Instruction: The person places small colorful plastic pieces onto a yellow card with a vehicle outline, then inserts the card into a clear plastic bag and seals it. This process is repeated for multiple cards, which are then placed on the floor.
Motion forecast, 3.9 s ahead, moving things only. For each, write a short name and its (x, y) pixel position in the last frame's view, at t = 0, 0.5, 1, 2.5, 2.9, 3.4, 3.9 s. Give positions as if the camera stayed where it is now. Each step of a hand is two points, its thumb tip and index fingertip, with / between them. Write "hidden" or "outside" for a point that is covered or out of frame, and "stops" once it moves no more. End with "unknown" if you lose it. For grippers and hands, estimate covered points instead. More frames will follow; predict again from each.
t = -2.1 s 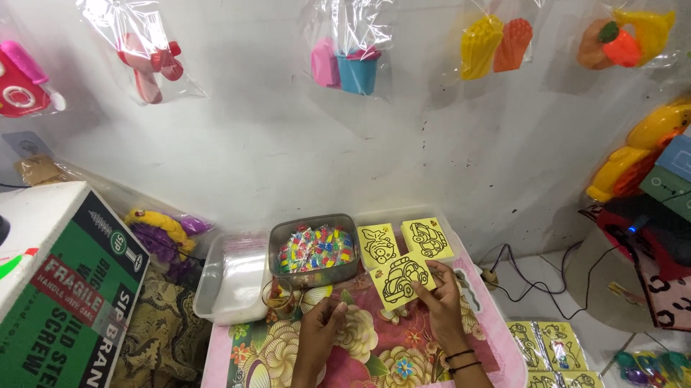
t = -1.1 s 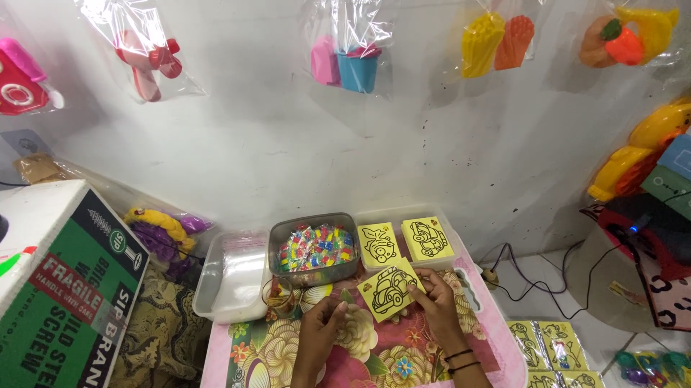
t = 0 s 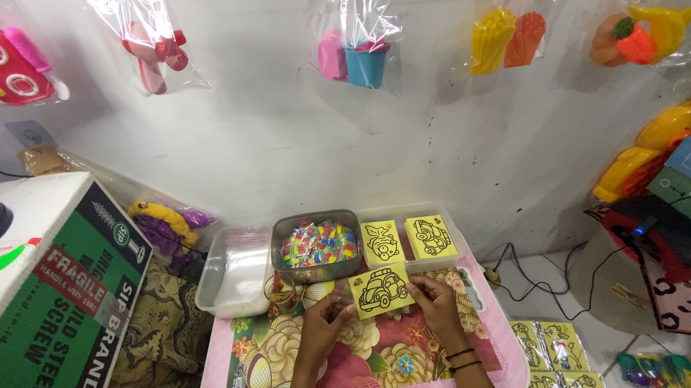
yellow card with car outline: (381, 291) (378, 293) (370, 297) (360, 305) stops
clear plastic bag: (369, 296) (374, 294) (374, 296) (389, 290) (396, 283) stops
right hand: (409, 289)/(404, 283) (408, 292)/(405, 281) (404, 297)/(398, 288) (397, 307)/(390, 296) (402, 295)/(396, 298) (400, 301)/(392, 289) (401, 303)/(395, 294)

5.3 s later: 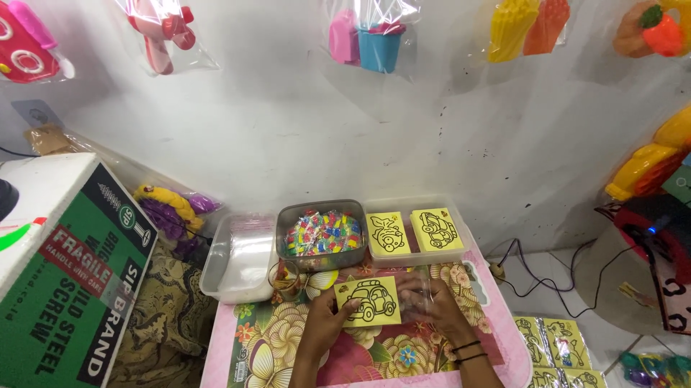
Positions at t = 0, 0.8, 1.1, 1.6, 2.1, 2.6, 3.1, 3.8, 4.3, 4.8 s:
right hand: (403, 296)/(398, 294) (402, 292)/(403, 296) (402, 292)/(402, 297) (402, 294)/(403, 300) (399, 297)/(405, 302) (400, 297)/(403, 300) (402, 295)/(405, 297) (399, 296)/(403, 299) (439, 267)/(411, 282) (418, 276)/(411, 279)

